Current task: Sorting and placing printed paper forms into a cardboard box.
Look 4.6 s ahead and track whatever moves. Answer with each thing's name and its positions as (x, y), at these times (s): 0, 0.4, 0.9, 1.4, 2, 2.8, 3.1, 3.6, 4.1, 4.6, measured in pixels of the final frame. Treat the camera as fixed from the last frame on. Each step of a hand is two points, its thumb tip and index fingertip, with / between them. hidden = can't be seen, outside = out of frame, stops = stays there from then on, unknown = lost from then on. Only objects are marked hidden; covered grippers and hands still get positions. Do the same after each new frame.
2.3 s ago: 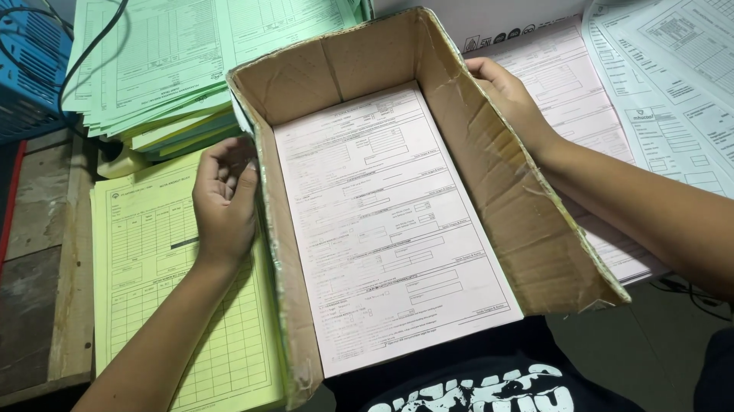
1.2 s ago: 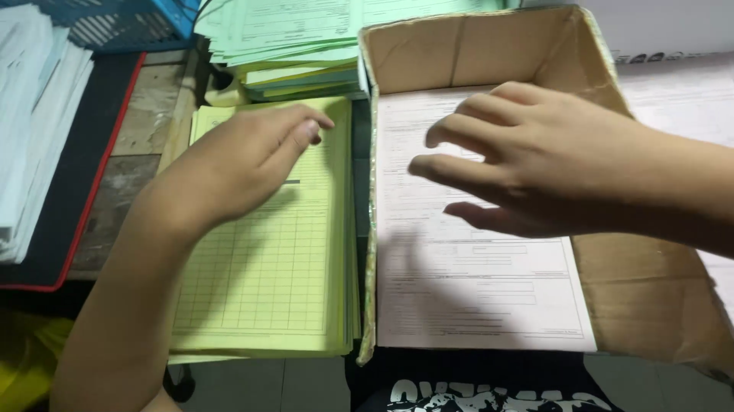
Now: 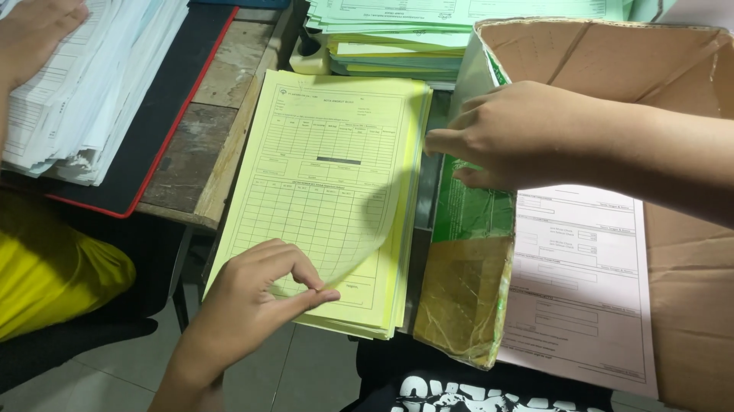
yellow printed form with black bar: (321, 195) (343, 210) (535, 171) (605, 190) (547, 209) (467, 219) stops
open cardboard box: (591, 212) (591, 212) (591, 212) (591, 212) (591, 212) (591, 212) (591, 212) (499, 202) stops
left hand: (338, 301)/(317, 300) (377, 336)/(361, 341) (481, 305)/(494, 295) (602, 304)/(564, 337) (511, 301)/(520, 328) (452, 371)/(443, 299) (390, 64)/(390, 55) (370, 65)/(374, 58) (374, 68)/(380, 75) (378, 83)/(377, 85)
right hand: (459, 179)/(433, 146) (440, 180)/(410, 155) (691, 201)/(676, 181) outside/(715, 221) (654, 343)/(664, 341) (541, 380)/(527, 302) (709, 111)/(703, 75) (647, 119)/(629, 101) (692, 110)/(629, 104) (683, 107)/(627, 110)

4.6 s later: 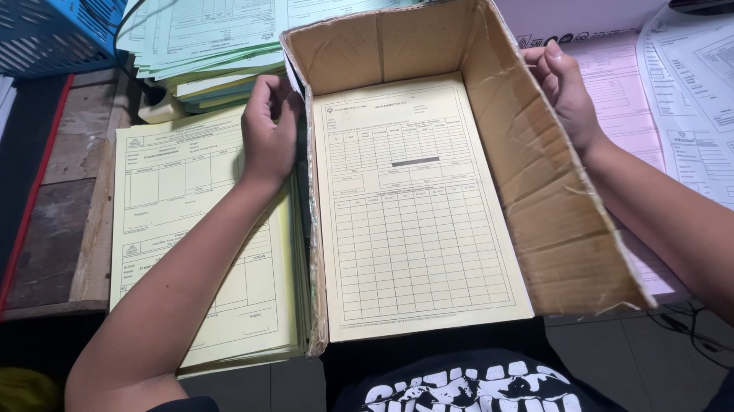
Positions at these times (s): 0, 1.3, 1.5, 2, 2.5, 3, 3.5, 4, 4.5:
green printed form: (273, 21) (286, 8) (291, 4) (344, 17) (488, 210) (533, 203) (554, 178) (630, 160) (630, 160)
open cardboard box: (438, 174) (456, 179) (456, 180) (472, 179) (472, 179) (472, 179) (472, 179) (472, 179) (480, 170)
left hand: (291, 98)/(291, 100) (220, 46)/(232, 52) (251, 27)/(244, 27) (269, 32)/(270, 41) (430, 174)/(411, 176) (554, 174)/(587, 152) (624, 305)/(622, 210) (722, 173)/(688, 119) (457, 94)/(459, 22)
right hand: (551, 49)/(512, 64) (513, 72)/(506, 83) (514, 75)/(503, 83) (548, 48)/outside (623, 139)/(651, 85) outside outside/(729, 257) outside (717, 52)/(701, 50)

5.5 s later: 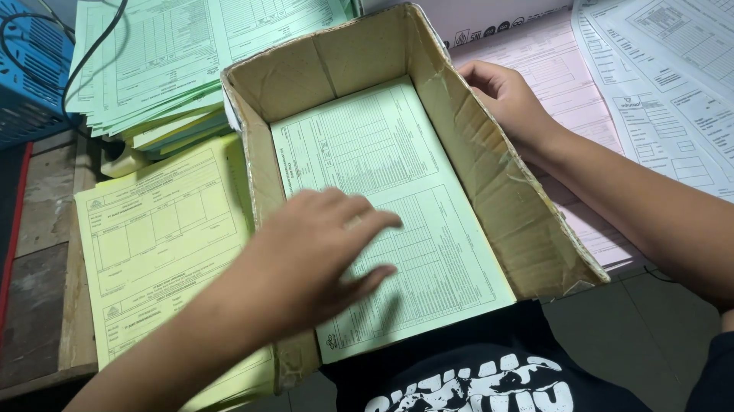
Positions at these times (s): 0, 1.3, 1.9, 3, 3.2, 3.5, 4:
green printed form: (378, 197) (379, 197) (370, 160) (363, 154) stops
left hand: (391, 273)/(393, 228) (409, 325)/(426, 259) (375, 247)/(352, 250) (376, 244)/(352, 243) (376, 244)/(343, 238) (375, 244)/(334, 228) (378, 242)/(336, 232)

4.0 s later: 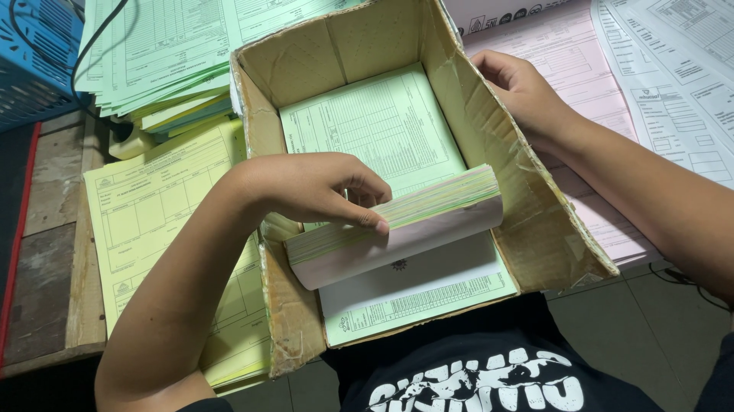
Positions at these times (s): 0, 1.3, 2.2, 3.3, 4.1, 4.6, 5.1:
green printed form: (374, 142) (383, 163) (385, 189) (378, 150) stops
white time sheet form: (697, 29) (697, 29) (697, 29) (697, 29) outside outside outside
stack of multicolored forms: (396, 208) (399, 209) (390, 198) (389, 167) stops
open cardboard box: (397, 174) (400, 172) (400, 169) (391, 148) stops
left hand: (390, 231)/(348, 220) (398, 234)/(382, 254) (398, 323)/(439, 271) (547, 278)/(629, 194) (659, 237)/(578, 203) (656, 239)/(570, 204) (643, 238)/(575, 202)
right hand: (461, 86)/(460, 85) (462, 88)/(464, 88) (460, 89)/(464, 89) outside outside outside outside

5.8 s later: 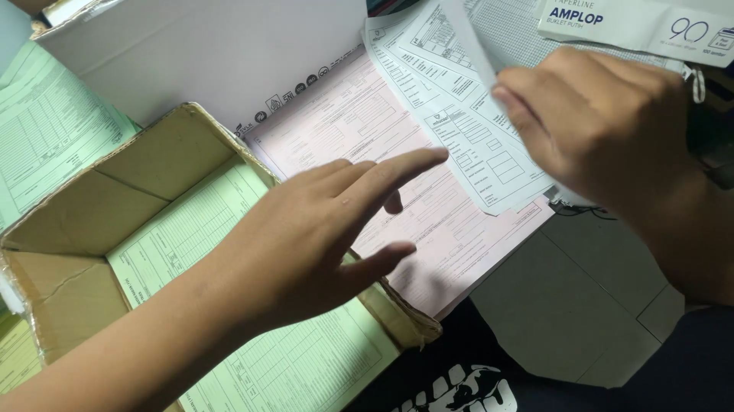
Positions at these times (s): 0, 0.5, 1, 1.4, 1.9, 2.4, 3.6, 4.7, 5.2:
white time sheet form: (482, 63) (308, 254) (243, 281) (207, 324) (214, 348) (212, 331) (220, 327) (232, 332) (232, 332)
pink printed form: (373, 149) (373, 149) (373, 149) (373, 149) (373, 149) (373, 149) (384, 169) (369, 171) (380, 166)
left hand: (406, 257)/(437, 165) (275, 274)/(255, 287) (157, 359)/(165, 345) (122, 387)/(120, 395) outside/(249, 388) outside/(251, 391) outside/(269, 339) unknown
right hand: (496, 83)/(513, 93) (337, 291)/(316, 250) (338, 253)/(311, 206) (284, 338)/(243, 319) (327, 373)/(267, 336) (352, 366)/(280, 374) (467, 311)/(380, 247) (440, 270)/(417, 250) (450, 242)/(429, 227)

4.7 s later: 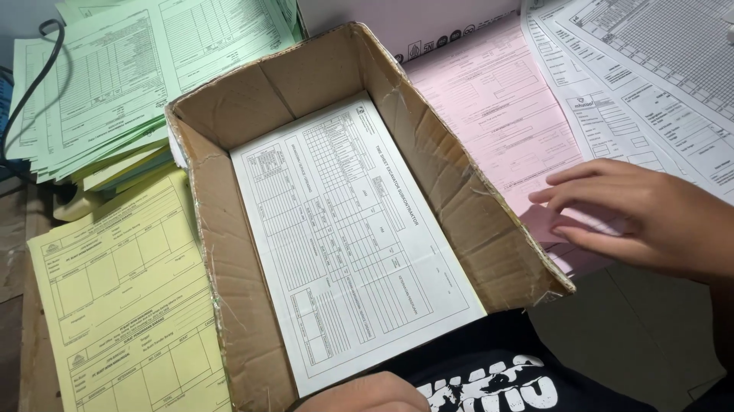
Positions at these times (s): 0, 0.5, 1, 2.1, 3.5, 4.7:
pink printed form: (499, 132) (508, 132) (533, 163) (340, 235) stops
right hand: (566, 238)/(546, 213) (587, 212)/(566, 193) (648, 215)/(641, 149) (440, 291)/(406, 268) (442, 302)/(387, 283) (429, 67)/(410, 49)

